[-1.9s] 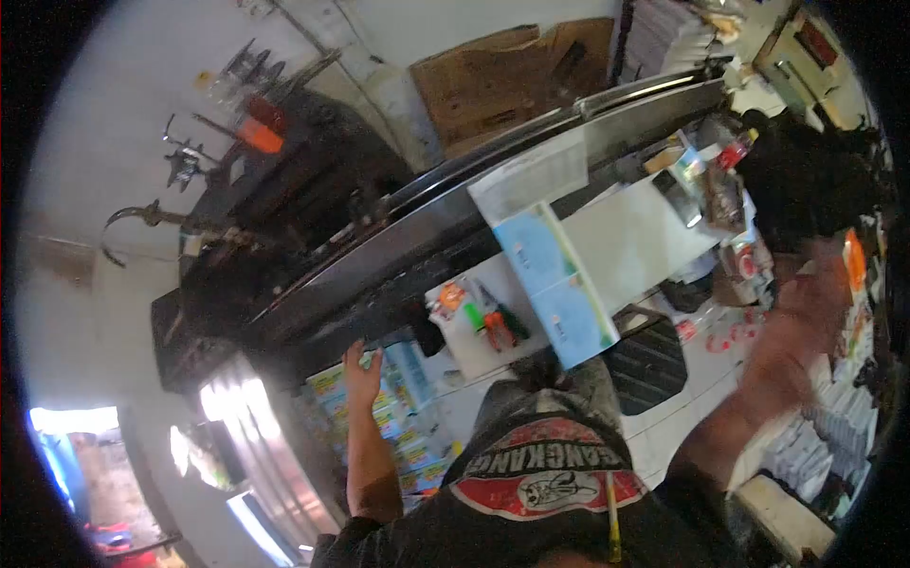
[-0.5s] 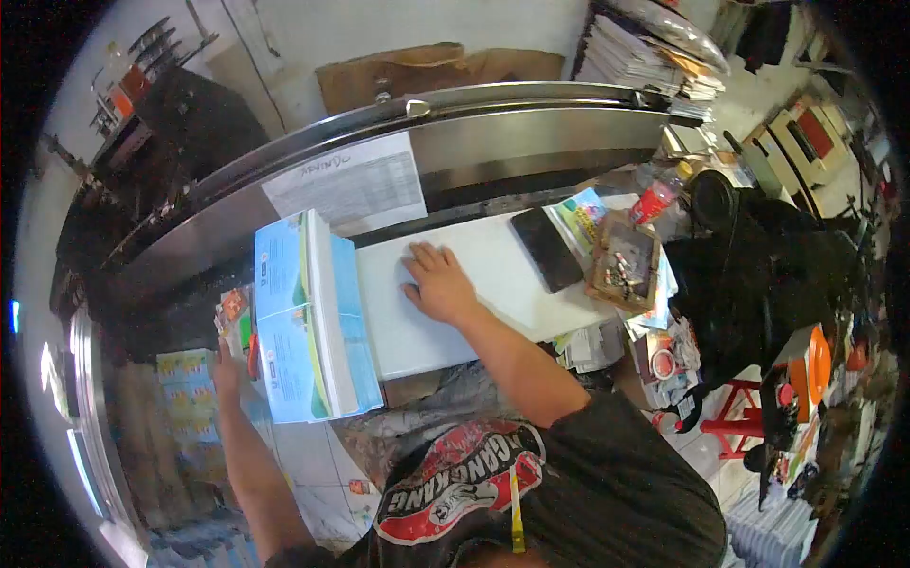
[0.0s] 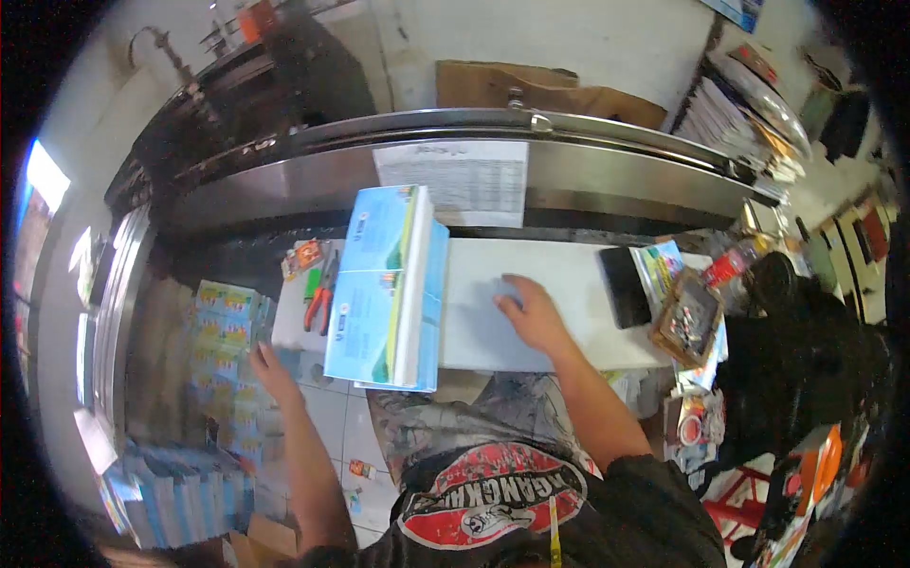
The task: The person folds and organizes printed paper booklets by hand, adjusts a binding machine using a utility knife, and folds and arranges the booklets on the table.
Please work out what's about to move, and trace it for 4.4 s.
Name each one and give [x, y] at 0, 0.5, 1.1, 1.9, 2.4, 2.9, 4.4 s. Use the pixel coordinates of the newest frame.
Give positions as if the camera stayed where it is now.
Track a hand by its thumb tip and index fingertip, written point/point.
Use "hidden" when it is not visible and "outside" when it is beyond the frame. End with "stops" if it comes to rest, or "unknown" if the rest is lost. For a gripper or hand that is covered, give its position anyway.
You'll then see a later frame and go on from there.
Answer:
stack of blue booklets: [378, 281] [378, 281] [382, 285] [333, 289] [314, 291] [374, 270] [523, 325]
left hand: [267, 345]/[263, 341] [314, 396]/[314, 389] [358, 368]/[356, 368] [313, 358]/[301, 361] [299, 356]/[281, 356] [311, 334]/[268, 311] [459, 329]/[442, 314]
right hand: [495, 300]/[504, 276] [411, 158]/[421, 169] [424, 187]/[412, 206] [370, 198]/[365, 210] [330, 221]/[339, 215] [456, 217]/[445, 188] [585, 339]/[618, 294]

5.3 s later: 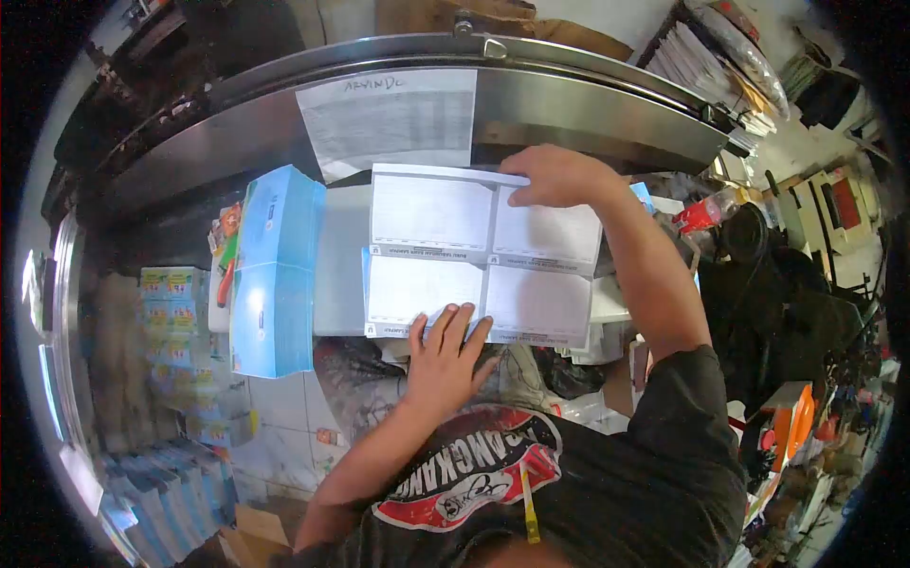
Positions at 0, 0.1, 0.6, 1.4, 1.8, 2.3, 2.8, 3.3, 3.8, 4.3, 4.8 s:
blue booklet: [483, 248] [483, 248] [355, 74] [178, 134] stops
blue booklet: hidden hidden [458, 279] [490, 233] [558, 64] [390, 69] stops
blue booklet: hidden hidden hidden [445, 296] [477, 332] [454, 285] [444, 278] [522, 118] [457, 273] [474, 299] [472, 275]
left hand: [493, 361]/[485, 322] [488, 365]/[483, 327] [402, 418]/[394, 399] [409, 395]/[407, 380] [442, 392]/[435, 372] [443, 336]/[462, 336] [433, 374]/[409, 346] [438, 351]/[418, 318] [414, 356]/[379, 335] [461, 369]/[444, 339] [478, 337]/[439, 286]
right hand: [513, 200]/[504, 179] [517, 179]/[504, 160] [344, 89]/[331, 80] [568, 177]/[555, 161] [585, 101]/[570, 74] [482, 380]/[465, 313] [526, 256]/[519, 242] [672, 106]/[652, 74] [489, 337]/[476, 303] [746, 564]/outside [576, 451]/[510, 395]

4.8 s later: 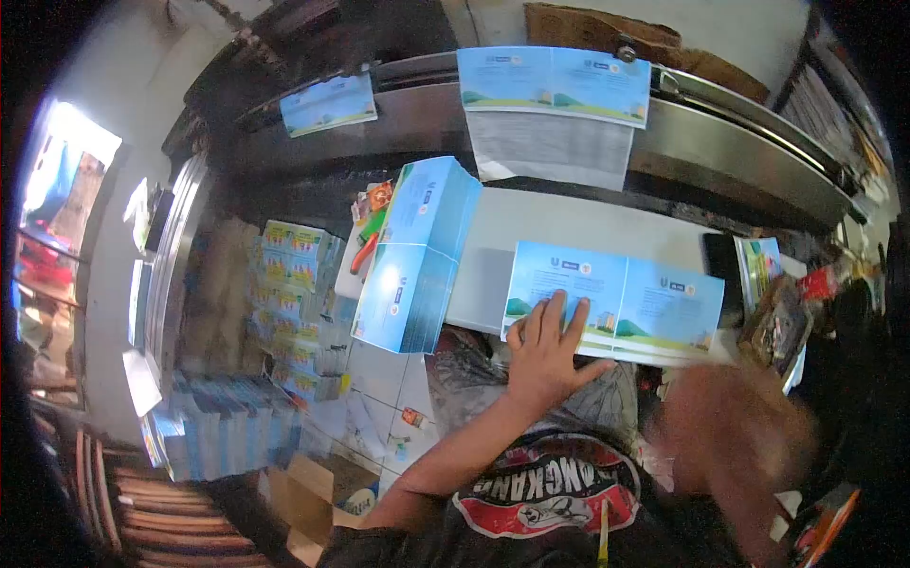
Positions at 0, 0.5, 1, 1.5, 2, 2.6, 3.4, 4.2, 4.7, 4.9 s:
blue booklet: [328, 104] [328, 104] [328, 104] [328, 104] [328, 104] [328, 104] [316, 132] [241, 250] [385, 348] [531, 330]
blue booklet: [553, 85] [553, 85] [553, 85] [553, 85] [553, 85] [553, 85] [541, 89] [495, 84] [468, 52] [564, 34]
orange-handled pliers: [365, 251] [365, 251] [365, 251] [364, 250] [358, 248] [514, 231] [647, 125] [594, 87] [553, 13] [726, 116]
left hand: [605, 361]/[583, 304] [591, 363]/[576, 303] [390, 315]/[347, 286] [364, 277]/[349, 256] [361, 277]/[348, 247] [406, 250]/[400, 190] [282, 144]/[291, 144] [221, 280]/[229, 272] [360, 392]/[344, 369] [498, 367]/[491, 336]
right hand: [693, 477]/[677, 411] [594, 301]/[614, 248] [602, 344]/[618, 325] [581, 322]/[589, 298] [496, 271]/[483, 235] [508, 220]/[510, 197] [628, 98]/[636, 95] [558, 83]/[587, 78] [510, 29]/[532, 21] [687, 9]/[691, 11]

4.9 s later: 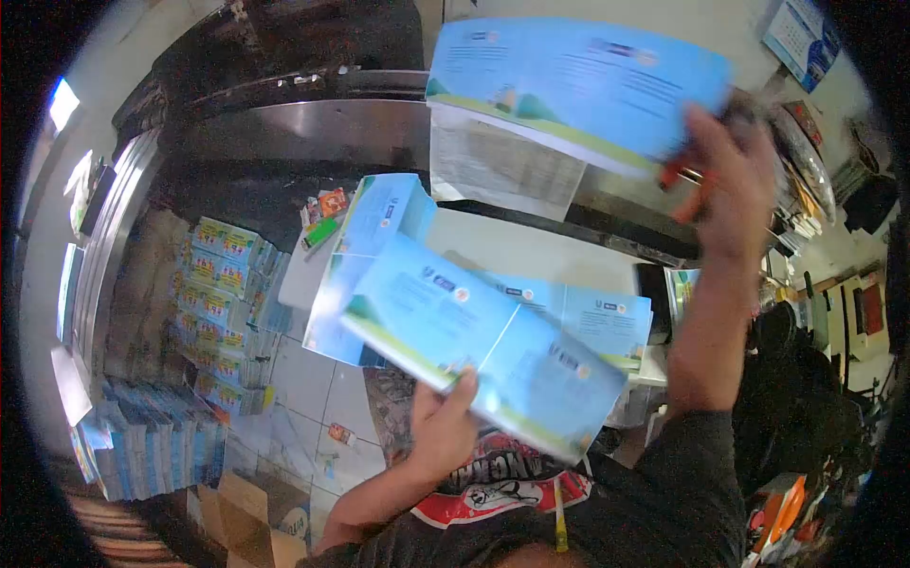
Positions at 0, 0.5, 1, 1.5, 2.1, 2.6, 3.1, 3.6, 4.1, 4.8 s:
blue booklet: [486, 345] [528, 300] [571, 345] [571, 345] [571, 345] [571, 345] [571, 345] hidden hidden hidden
blue booklet: [572, 89] [562, 366] [555, 310] [543, 303] [546, 284] stops
orange-handled pliers: [692, 182] [670, 361] [648, 344] [661, 357] [553, 452] [572, 397] [436, 133] [279, 53] stops
left hand: [470, 378]/[461, 349] [497, 319]/[531, 310] [481, 379]/[431, 339] [559, 379]/[555, 317] [571, 353]/[560, 293] [477, 494]/[471, 485] [257, 235]/[250, 234] [277, 227]/[272, 233] [280, 229]/[275, 235] [283, 232]/[280, 236]
right hand: [693, 107]/[691, 104] [685, 310]/[673, 307] [669, 309]/[658, 302] [664, 323]/[662, 316] [552, 481]/[535, 440] [554, 434]/[568, 401] [438, 183]/[450, 154] [294, 56]/[302, 49] [291, 58]/[297, 53] [294, 60]/[292, 55]

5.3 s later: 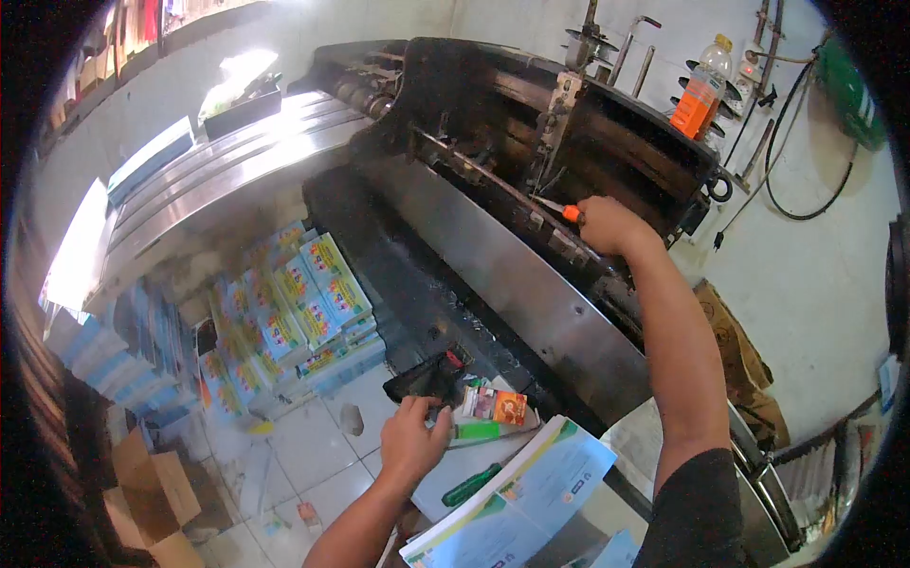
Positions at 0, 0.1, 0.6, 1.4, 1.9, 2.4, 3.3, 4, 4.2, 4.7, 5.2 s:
left hand: [447, 414]/[434, 408] [450, 416]/[437, 409] [512, 221]/[500, 214] [514, 201]/[516, 197] [515, 234]/[519, 227] [495, 259]/[497, 250] [485, 283]/[486, 274] [474, 302]/[471, 299] [482, 301]/[476, 297] [502, 276]/[485, 259] [464, 353]/[448, 338]
right hand: [590, 229]/[582, 224] [587, 230]/[580, 223] [582, 237]/[576, 236] stops

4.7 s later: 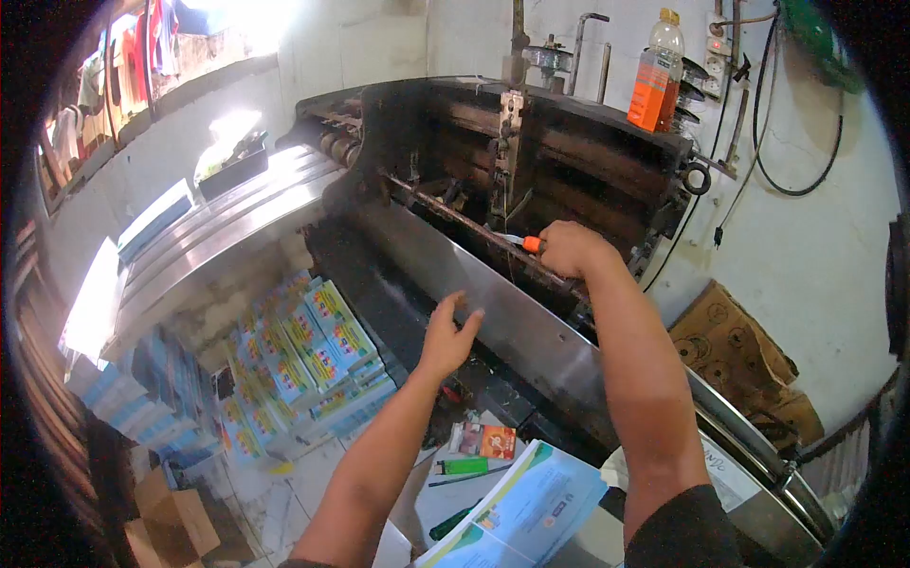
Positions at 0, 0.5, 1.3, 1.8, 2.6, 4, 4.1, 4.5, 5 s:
orange-handled pliers: [528, 244] [525, 238] [525, 239] [522, 239] [510, 216] [509, 218] [511, 228] [542, 202] [524, 209]
thin piece of metal wire: hidden hidden [494, 216] [487, 230] [469, 272] [423, 321] [432, 326] hidden hidden
left hand: [477, 311]/[462, 294] [446, 390]/[433, 376] [483, 238]/[483, 235] [479, 247]/[479, 239] [455, 301]/[460, 288] [410, 363]/[417, 351] [398, 363]/[403, 352] [422, 405]/[406, 385] [444, 380]/[440, 378]
right hand: [543, 260]/[547, 252] [548, 260]/[547, 249] [548, 259]/[545, 251] [544, 256]/[539, 247] [537, 233]/[527, 226] [518, 238]/[533, 225] [521, 243]/[530, 228] [560, 227]/[565, 214] [548, 226]/[550, 216]

